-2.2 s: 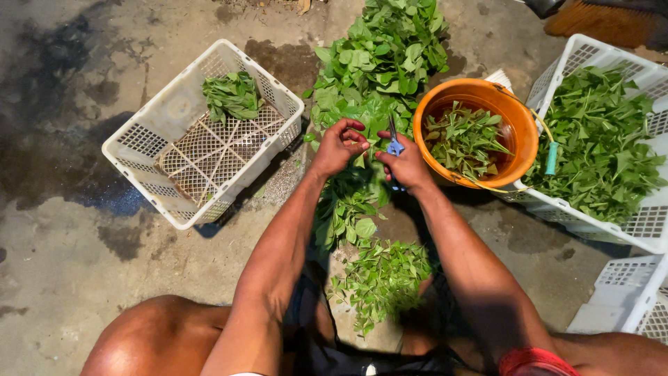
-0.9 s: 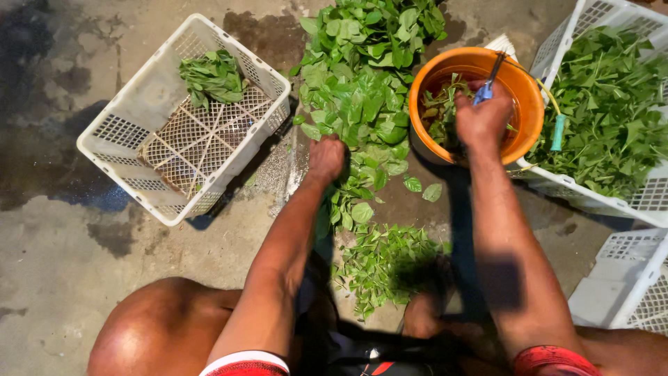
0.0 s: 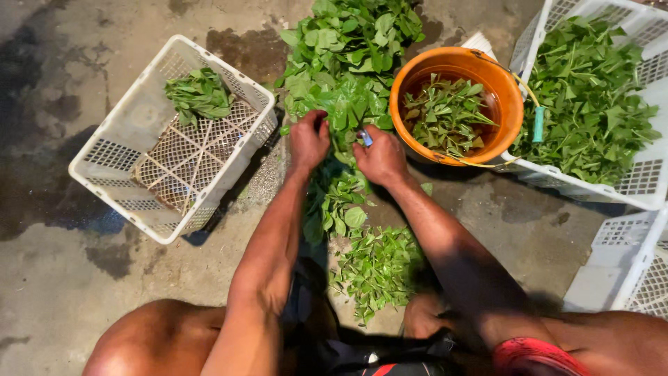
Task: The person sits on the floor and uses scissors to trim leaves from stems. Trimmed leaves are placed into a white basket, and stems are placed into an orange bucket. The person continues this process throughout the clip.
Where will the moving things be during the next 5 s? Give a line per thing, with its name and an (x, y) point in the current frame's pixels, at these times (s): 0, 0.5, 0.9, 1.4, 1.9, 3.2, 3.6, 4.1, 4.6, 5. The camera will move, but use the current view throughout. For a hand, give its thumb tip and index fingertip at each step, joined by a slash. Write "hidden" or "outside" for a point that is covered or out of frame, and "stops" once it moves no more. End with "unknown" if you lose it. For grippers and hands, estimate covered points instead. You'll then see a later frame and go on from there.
blue-handled scissors: (363, 137) (357, 149) (350, 146) (354, 139) (364, 129) (357, 140) (368, 132) (410, 108) (425, 102) (411, 111)
leafy green sprig: (339, 113) (332, 99) (335, 104) (339, 110) (336, 114) (338, 126) (342, 133) (394, 122) (438, 106) hidden
left hand: (326, 122)/(323, 113) (299, 110)/(302, 109) (301, 111)/(303, 109) (317, 116)/(321, 114) (310, 118)/(315, 118) (320, 129)/(324, 131) (320, 130)/(325, 133) (321, 147)/(322, 143) (336, 201)/(329, 190) (317, 186)/(314, 179)
right hand: (354, 146)/(362, 138) (345, 161)/(348, 153) (336, 161)/(338, 151) (340, 152)/(343, 145) (364, 148)/(365, 125) (361, 160)/(363, 149) (350, 146)/(358, 121) (390, 113)/(392, 112) (403, 112)/(415, 106) (394, 120)/(403, 114)

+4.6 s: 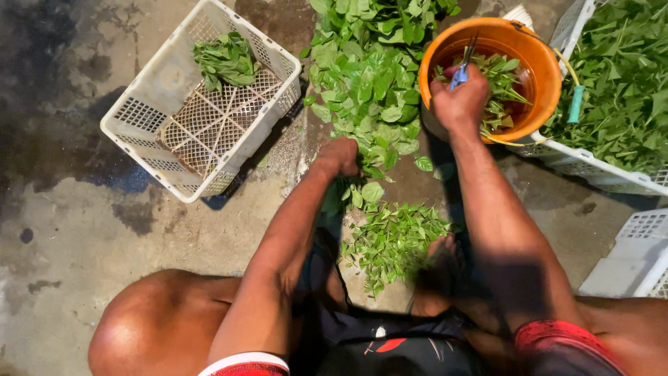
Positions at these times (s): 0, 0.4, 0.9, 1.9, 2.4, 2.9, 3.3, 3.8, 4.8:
blue-handled scissors: (460, 73) (445, 84) (437, 89) (394, 118) (387, 102) (383, 93) (389, 86) (390, 79) (385, 94)
leafy green sprig: hidden (348, 168) (353, 160) (349, 83) (360, 68) (367, 72) (358, 73) (359, 83) (355, 86)
left hand: (357, 175)/(350, 164) (338, 158)/(336, 151) (332, 134)/(325, 130) (316, 82)/(320, 88) (331, 82)/(335, 84) (339, 87)/(343, 90) (332, 88)/(335, 91) (332, 96)/(335, 99) (325, 92)/(327, 95)
right hand: (436, 84)/(449, 77) (424, 92)/(435, 86) (419, 98)/(427, 94) (390, 129)/(391, 122) (379, 117)/(386, 105) (374, 110)/(383, 84) (386, 107)/(392, 90) (392, 99)/(394, 90) (392, 115)/(391, 98)

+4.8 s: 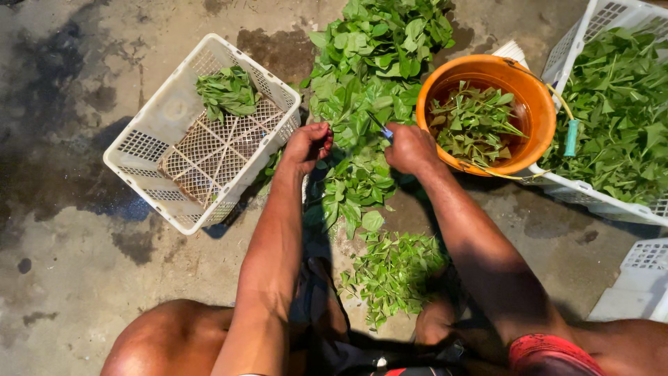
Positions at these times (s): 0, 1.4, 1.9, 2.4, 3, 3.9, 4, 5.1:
blue-handled scissors: (384, 131) (465, 100) (389, 140) (397, 163) (394, 146) (386, 134) (388, 131) (383, 136)
leafy green sprig: (355, 121) (423, 124) hidden hidden hidden hidden hidden hidden
leafy green sprig: hidden hidden hidden (362, 186) (345, 168) (351, 132) (353, 127) (354, 105)
left hand: (325, 127)/(328, 130) (400, 135)/(404, 144) (360, 181)/(360, 175) (339, 186)/(346, 185) (320, 163)/(323, 162) (324, 145)/(344, 129) (325, 136)/(344, 122) (342, 117)/(337, 112)
right hand: (391, 151)/(389, 134) (439, 103)/(443, 102) (399, 153)/(395, 134) (406, 183)/(401, 160) (388, 159)/(392, 149) (371, 150)/(370, 147) (371, 146)/(370, 145) (375, 154)/(380, 140)

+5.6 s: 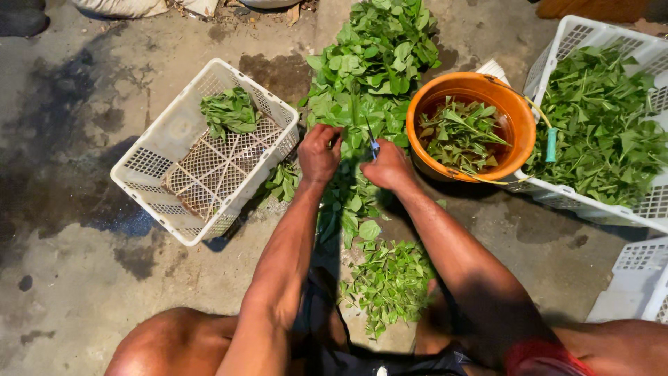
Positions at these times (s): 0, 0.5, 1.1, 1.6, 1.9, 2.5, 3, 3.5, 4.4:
blue-handled scissors: (374, 146) (385, 142) (388, 140) (388, 137) (390, 144) (389, 137) (457, 107) (416, 125) (384, 153)
leafy green sprig: (355, 123) (358, 126) (364, 135) (367, 139) (363, 142) (367, 147) (438, 120) hidden hidden
leafy green sprig: hidden hidden hidden hidden hidden hidden hidden (359, 177) (356, 132)
left hand: (341, 138)/(338, 129) (345, 133)/(341, 125) (348, 140)/(348, 131) (352, 146)/(352, 138) (346, 143)/(345, 134) (357, 155)/(356, 148) (355, 185)/(354, 182) (345, 159)/(348, 159) (332, 125)/(337, 120)
right hand: (366, 164)/(374, 154) (383, 166)/(390, 154) (396, 164)/(392, 144) (392, 159)/(393, 146) (403, 168)/(392, 139) (374, 152)/(381, 149) (442, 125)/(456, 116) (405, 140)/(408, 130) (379, 167)/(376, 157)

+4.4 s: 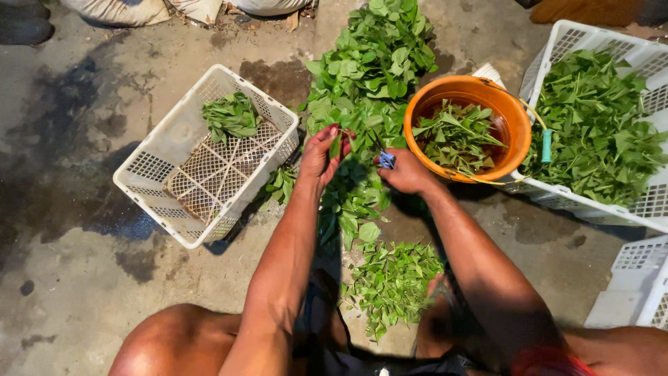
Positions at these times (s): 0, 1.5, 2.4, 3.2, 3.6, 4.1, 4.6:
blue-handled scissors: (385, 159) (377, 146) (389, 142) (394, 141) (394, 140) (386, 153) (380, 160)
left hand: (333, 131)/(339, 127) (340, 142)/(347, 140) (344, 140)/(347, 145) (352, 139)/(355, 147) (355, 142)/(356, 142) (352, 140)/(352, 135) (352, 139)/(358, 138)
right hand: (380, 173)/(377, 163) (376, 165)/(379, 146) (389, 162)/(391, 149) (377, 148)/(378, 145) (377, 147)/(379, 147) (377, 152)/(377, 162) (371, 158)/(373, 172)

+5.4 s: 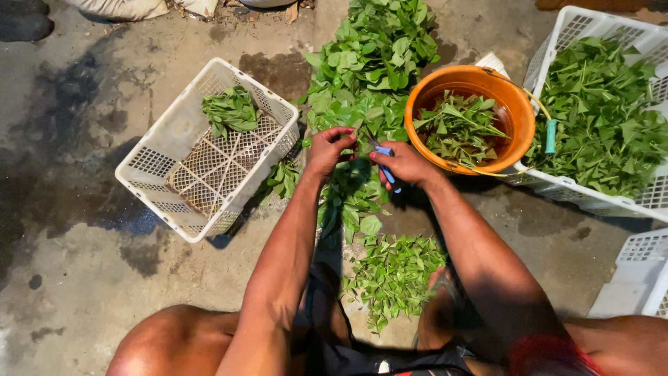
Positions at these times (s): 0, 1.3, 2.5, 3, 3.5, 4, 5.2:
blue-handled scissors: (382, 154) (389, 137) (393, 132) (379, 154) (372, 160) (375, 154) (385, 142)
leafy green sprig: (362, 143) (367, 141) (454, 116) stops
leafy green sprig: hidden hidden hidden (332, 175) (352, 172) (355, 148) (358, 149)
left hand: (354, 137)/(355, 132) (365, 146)/(362, 128) (367, 177)/(366, 168) (324, 180)/(320, 168) (344, 168)/(340, 165) (331, 136)/(342, 143) (340, 159)/(337, 153)
right hand: (372, 155)/(374, 164) (372, 142)/(378, 135) (386, 144)/(390, 118) (379, 172)/(381, 160) (365, 179)/(361, 165) (360, 166)/(363, 167) (390, 161)/(387, 142)

